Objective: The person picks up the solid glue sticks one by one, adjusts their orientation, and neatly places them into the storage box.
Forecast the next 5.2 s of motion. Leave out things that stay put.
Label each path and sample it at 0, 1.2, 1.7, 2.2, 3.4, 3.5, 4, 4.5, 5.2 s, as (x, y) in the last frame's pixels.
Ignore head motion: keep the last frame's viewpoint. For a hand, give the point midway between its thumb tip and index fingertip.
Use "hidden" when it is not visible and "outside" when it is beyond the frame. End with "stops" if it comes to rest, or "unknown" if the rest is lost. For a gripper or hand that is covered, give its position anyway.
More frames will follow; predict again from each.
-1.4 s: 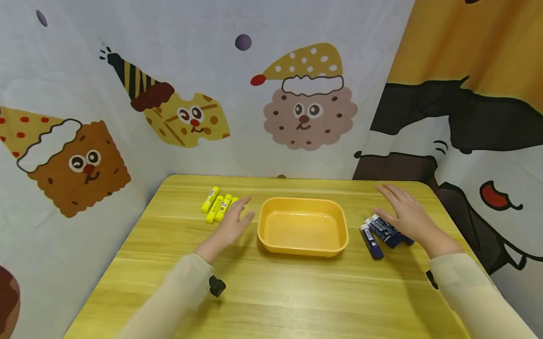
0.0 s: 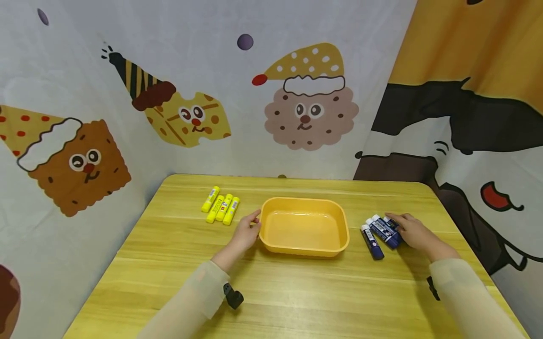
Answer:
dark blue glue stick with white end: (396, 228) (401, 215) (391, 210) (372, 207) (333, 213) (329, 213) hidden hidden hidden
right hand: (394, 222) (398, 210) (390, 200) (372, 198) (332, 206) (330, 208) (329, 214) (323, 220) (326, 227)

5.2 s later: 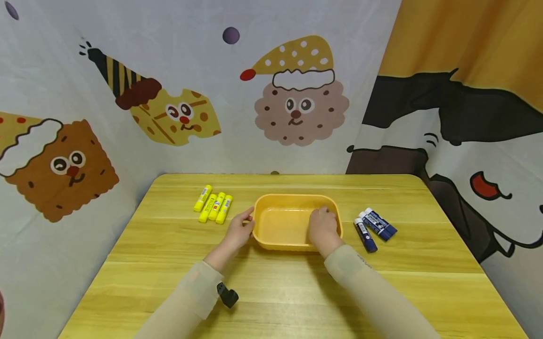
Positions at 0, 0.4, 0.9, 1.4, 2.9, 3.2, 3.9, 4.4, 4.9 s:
right hand: (320, 223) (318, 214) (308, 205) (325, 194) (373, 210) (373, 212) (374, 213) stops

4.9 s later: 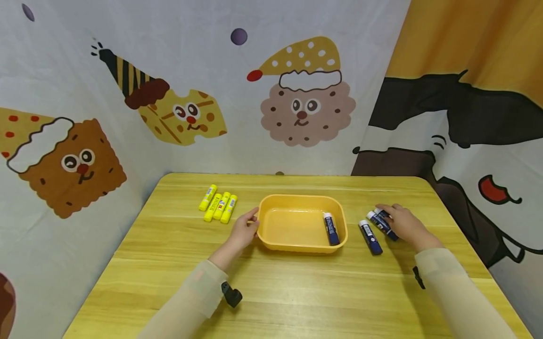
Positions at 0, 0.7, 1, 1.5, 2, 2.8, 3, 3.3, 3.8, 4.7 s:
dark blue glue stick with white end: (386, 218) (385, 216) (385, 212) (386, 214) (384, 215) (371, 202) (366, 202) (357, 203) (337, 206) (323, 214)
right hand: (383, 212) (381, 211) (382, 208) (383, 209) (381, 210) (368, 197) (364, 193) (357, 192) (336, 194) (321, 201)

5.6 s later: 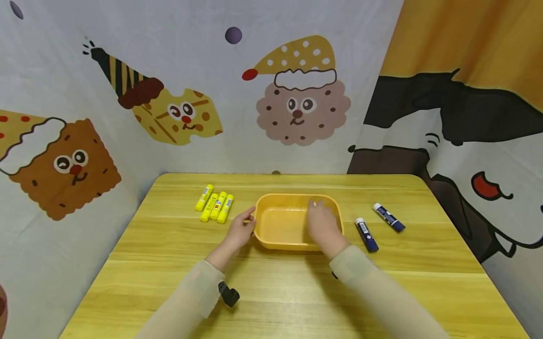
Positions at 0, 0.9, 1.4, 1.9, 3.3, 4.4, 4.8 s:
right hand: (315, 208) (311, 219) (313, 220) (312, 216) (354, 193) (377, 207) (380, 209)

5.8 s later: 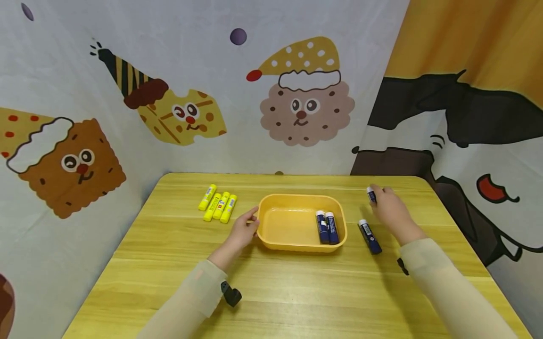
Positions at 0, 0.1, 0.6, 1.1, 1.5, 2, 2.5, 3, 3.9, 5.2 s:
dark blue glue stick with white end: (374, 200) (370, 199) (352, 197) (336, 196) (324, 196) hidden hidden hidden hidden (315, 228)
right hand: (374, 193) (370, 192) (351, 191) (335, 196) (322, 200) (311, 204) (306, 204) (307, 207) (308, 221) (305, 211)

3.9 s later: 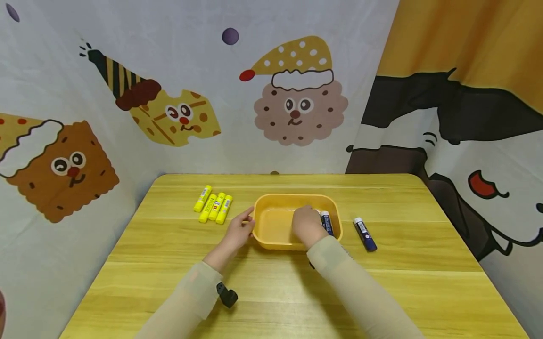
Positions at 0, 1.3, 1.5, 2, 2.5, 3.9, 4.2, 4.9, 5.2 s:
dark blue glue stick with white end: (365, 234) (365, 234) (365, 234) (365, 234) (365, 234) (361, 224) (361, 218) (342, 208) (330, 207)
right hand: (303, 221) (300, 211) (302, 209) (323, 198) (352, 201) (362, 219) (360, 211) (340, 201) (327, 201)

